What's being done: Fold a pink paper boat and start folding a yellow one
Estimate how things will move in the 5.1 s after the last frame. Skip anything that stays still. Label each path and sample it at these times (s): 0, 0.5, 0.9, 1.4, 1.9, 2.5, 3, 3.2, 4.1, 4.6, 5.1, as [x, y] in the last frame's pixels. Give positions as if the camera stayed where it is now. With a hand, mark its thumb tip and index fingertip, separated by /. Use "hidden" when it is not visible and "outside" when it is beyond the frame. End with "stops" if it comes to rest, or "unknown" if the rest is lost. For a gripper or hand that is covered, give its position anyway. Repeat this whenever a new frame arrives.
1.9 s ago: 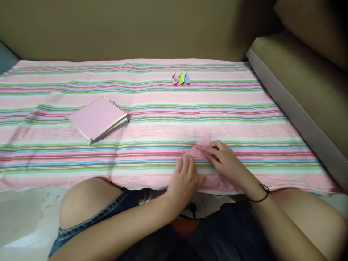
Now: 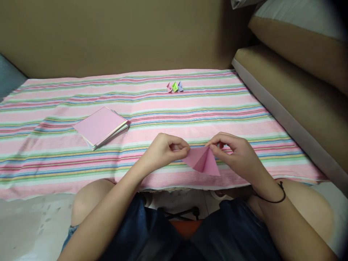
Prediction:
pink folded origami paper: [203, 159] [198, 168] [199, 167] [204, 165] [202, 172] [205, 163] [197, 162] [195, 157] [188, 152] [199, 147] [199, 151]
left hand: [186, 151]/[187, 156] [193, 158]/[194, 161] [188, 158]/[188, 161] [172, 145]/[171, 148] [197, 159]/[191, 168] [186, 154]/[186, 158] [194, 156]/[190, 161] [192, 152]/[190, 155] [187, 142]/[183, 138] [199, 156]/[200, 145] [199, 152]/[206, 151]
right hand: [210, 146]/[208, 150] [200, 156]/[201, 162] [203, 155]/[206, 161] [207, 154]/[210, 160] [205, 156]/[204, 161] [210, 152]/[209, 157] [202, 148]/[195, 153] [199, 152]/[198, 156] [194, 156]/[194, 149] [199, 151]/[198, 148] [200, 149]/[204, 151]

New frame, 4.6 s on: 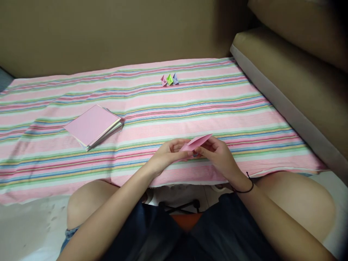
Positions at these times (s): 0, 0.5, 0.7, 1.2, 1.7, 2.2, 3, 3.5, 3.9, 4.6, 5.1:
pink folded origami paper: [195, 143] [194, 148] [193, 148] [197, 147] [191, 143] [197, 137] [185, 146] [184, 150] [186, 149] [185, 164] [185, 165]
left hand: [194, 153]/[196, 141] [194, 148]/[202, 147] [190, 143]/[200, 145] [186, 156]/[191, 134] [185, 148]/[181, 124] [188, 152]/[188, 145] [175, 149]/[169, 121] [178, 147]/[184, 136] [181, 149]/[182, 140] [187, 148]/[180, 153] [186, 145]/[174, 153]
right hand: [195, 147]/[194, 144] [195, 146]/[200, 147] [195, 147]/[196, 145] [188, 150]/[187, 142] [191, 145]/[187, 135] [190, 143]/[190, 141] [191, 151]/[186, 142] [193, 143]/[190, 138] [199, 137]/[188, 139] [186, 150]/[184, 156] [186, 152]/[183, 156]

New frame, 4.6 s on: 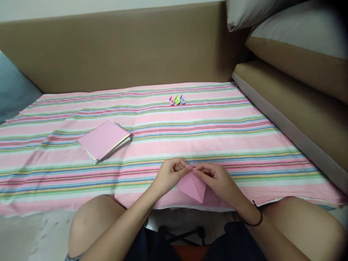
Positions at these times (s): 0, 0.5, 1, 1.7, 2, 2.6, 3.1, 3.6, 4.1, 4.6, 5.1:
pink folded origami paper: [193, 185] [194, 187] [193, 183] [193, 183] [192, 188] [193, 188] [199, 179] [196, 177] stops
left hand: [195, 168]/[188, 173] [195, 165]/[182, 173] [193, 166]/[192, 167] [192, 162]/[191, 168] [196, 166]/[188, 173] [193, 161]/[193, 169] [198, 170]/[193, 174] [184, 159]/[186, 160] [197, 181]/[196, 166] [206, 195]/[204, 170] [196, 188]/[198, 174]
right hand: [194, 171]/[192, 176] [194, 172]/[191, 177] [196, 170]/[193, 173] [196, 170]/[193, 173] [192, 173]/[191, 179] [193, 173]/[192, 179] [198, 165]/[196, 170] [196, 163]/[194, 167] [195, 174]/[198, 160] [205, 166]/[201, 159] [209, 181]/[200, 170]

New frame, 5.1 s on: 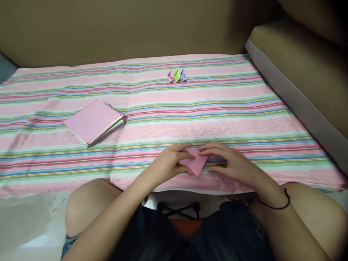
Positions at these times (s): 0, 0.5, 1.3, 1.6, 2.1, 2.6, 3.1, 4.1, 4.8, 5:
left hand: [193, 173]/[196, 159] [188, 169]/[194, 159] [187, 159]/[184, 164] [186, 157]/[187, 156] [203, 180]/[197, 159] [202, 182]/[198, 160] [210, 191]/[199, 163] stops
right hand: [208, 166]/[198, 155] [202, 162]/[198, 164] [199, 156]/[198, 161] [197, 152]/[199, 158] [197, 151]/[201, 158] [198, 151]/[201, 158] [198, 152]/[201, 158] [198, 152]/[201, 158] [196, 153]/[189, 146] [196, 154]/[189, 146]

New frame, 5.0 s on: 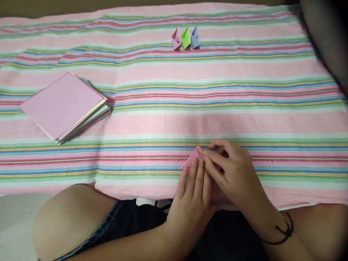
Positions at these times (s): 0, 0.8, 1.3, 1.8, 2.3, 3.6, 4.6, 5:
left hand: [218, 201]/[207, 168] [216, 213]/[204, 169] [213, 204]/[198, 173] [210, 209]/[199, 175] [216, 209]/[199, 176] [212, 210]/[201, 176] [211, 209]/[199, 175] [209, 205]/[197, 177]
right hand: [207, 158]/[198, 147] [205, 158]/[198, 149] [203, 160]/[198, 148] [204, 161]/[200, 148] [204, 155]/[206, 156] [203, 152]/[206, 157] stops

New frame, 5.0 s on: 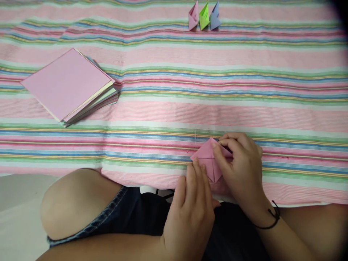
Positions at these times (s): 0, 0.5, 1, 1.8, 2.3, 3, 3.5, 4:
left hand: [216, 196]/[206, 168] [201, 176]/[197, 165] [190, 171]/[198, 161] [204, 166]/[208, 161] [199, 163]/[212, 160] [195, 166]/[198, 160] [190, 162]/[209, 158] [187, 163]/[198, 158]

